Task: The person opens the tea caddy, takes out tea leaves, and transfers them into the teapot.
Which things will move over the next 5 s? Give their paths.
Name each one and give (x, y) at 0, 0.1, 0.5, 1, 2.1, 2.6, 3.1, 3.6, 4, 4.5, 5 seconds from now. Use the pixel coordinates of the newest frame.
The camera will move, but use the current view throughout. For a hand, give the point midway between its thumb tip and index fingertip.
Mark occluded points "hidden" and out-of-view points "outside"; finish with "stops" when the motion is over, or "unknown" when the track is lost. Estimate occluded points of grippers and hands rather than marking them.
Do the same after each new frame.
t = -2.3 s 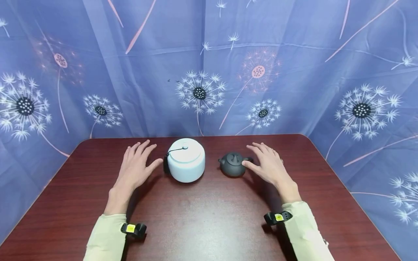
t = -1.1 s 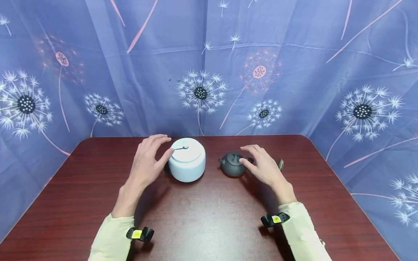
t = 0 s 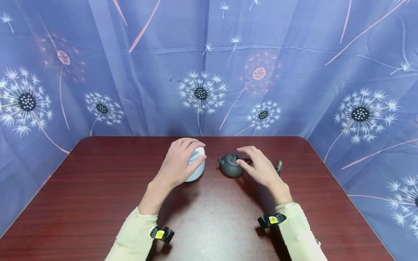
left hand: (207, 152) (210, 152) (224, 157) (230, 156) (230, 159) (230, 161) (229, 162) stops

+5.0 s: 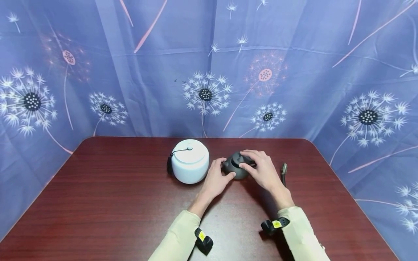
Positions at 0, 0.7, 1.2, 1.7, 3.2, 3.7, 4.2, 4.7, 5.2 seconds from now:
dark clay teapot lid: (240, 158) (253, 154) (260, 155) (264, 158) (264, 164) stops
left hand: (232, 165) (232, 166) (232, 166) (233, 166) (232, 165) (234, 160) (235, 153) (227, 145) (209, 140)
right hand: (243, 159) (255, 154) (263, 155) (265, 157) (264, 160) (258, 155) (250, 154) (240, 156) (231, 158)

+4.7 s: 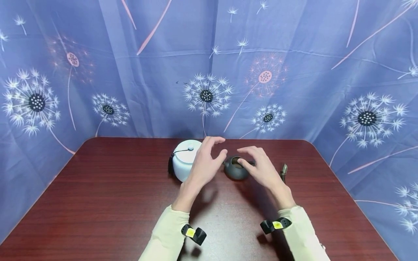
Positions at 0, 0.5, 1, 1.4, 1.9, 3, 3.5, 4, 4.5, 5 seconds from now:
left hand: (228, 146) (210, 140) (203, 143) (203, 148) (200, 149) (201, 152) stops
right hand: (240, 156) (231, 158) (221, 160) (213, 161) (208, 161) (204, 161) stops

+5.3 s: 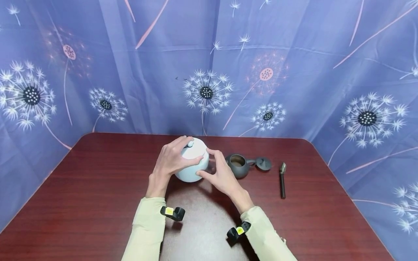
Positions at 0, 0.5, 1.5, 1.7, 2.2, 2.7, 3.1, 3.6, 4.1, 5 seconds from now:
white tea caddy lid with tassel: (191, 148) (191, 148) (191, 148) (191, 148) (190, 144) (188, 143) (187, 141) (178, 136) (167, 139) (159, 148)
left hand: (199, 151) (199, 151) (199, 150) (199, 150) (195, 144) (195, 142) (195, 141) (186, 135) (174, 135) (165, 145)

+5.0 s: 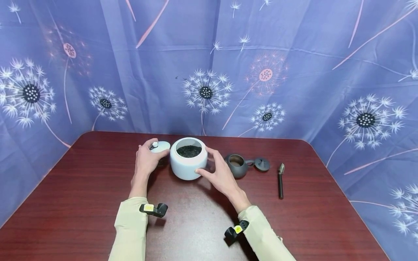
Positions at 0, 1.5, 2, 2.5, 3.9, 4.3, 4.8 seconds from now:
left hand: (164, 144) (166, 151) (164, 139) (179, 142) (188, 148) stops
right hand: (202, 160) (202, 159) (203, 159) (203, 159) (203, 159) (205, 158) (218, 157)

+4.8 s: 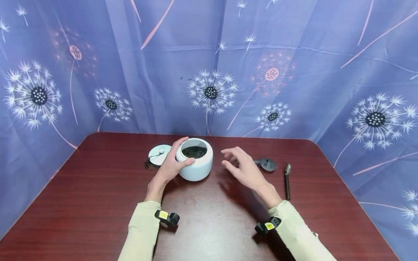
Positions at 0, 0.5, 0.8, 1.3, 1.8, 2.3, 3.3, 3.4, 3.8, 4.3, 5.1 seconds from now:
metal tea scoop with dark handle: (287, 182) (287, 182) (287, 182) (287, 182) (287, 182) (287, 182) (287, 181) (287, 181) (282, 181) (283, 176) (271, 159)
right hand: (224, 158) (237, 159) (244, 160) (261, 163) (270, 169) (278, 177) (287, 182) (286, 182) (282, 182) (282, 177) (268, 163)

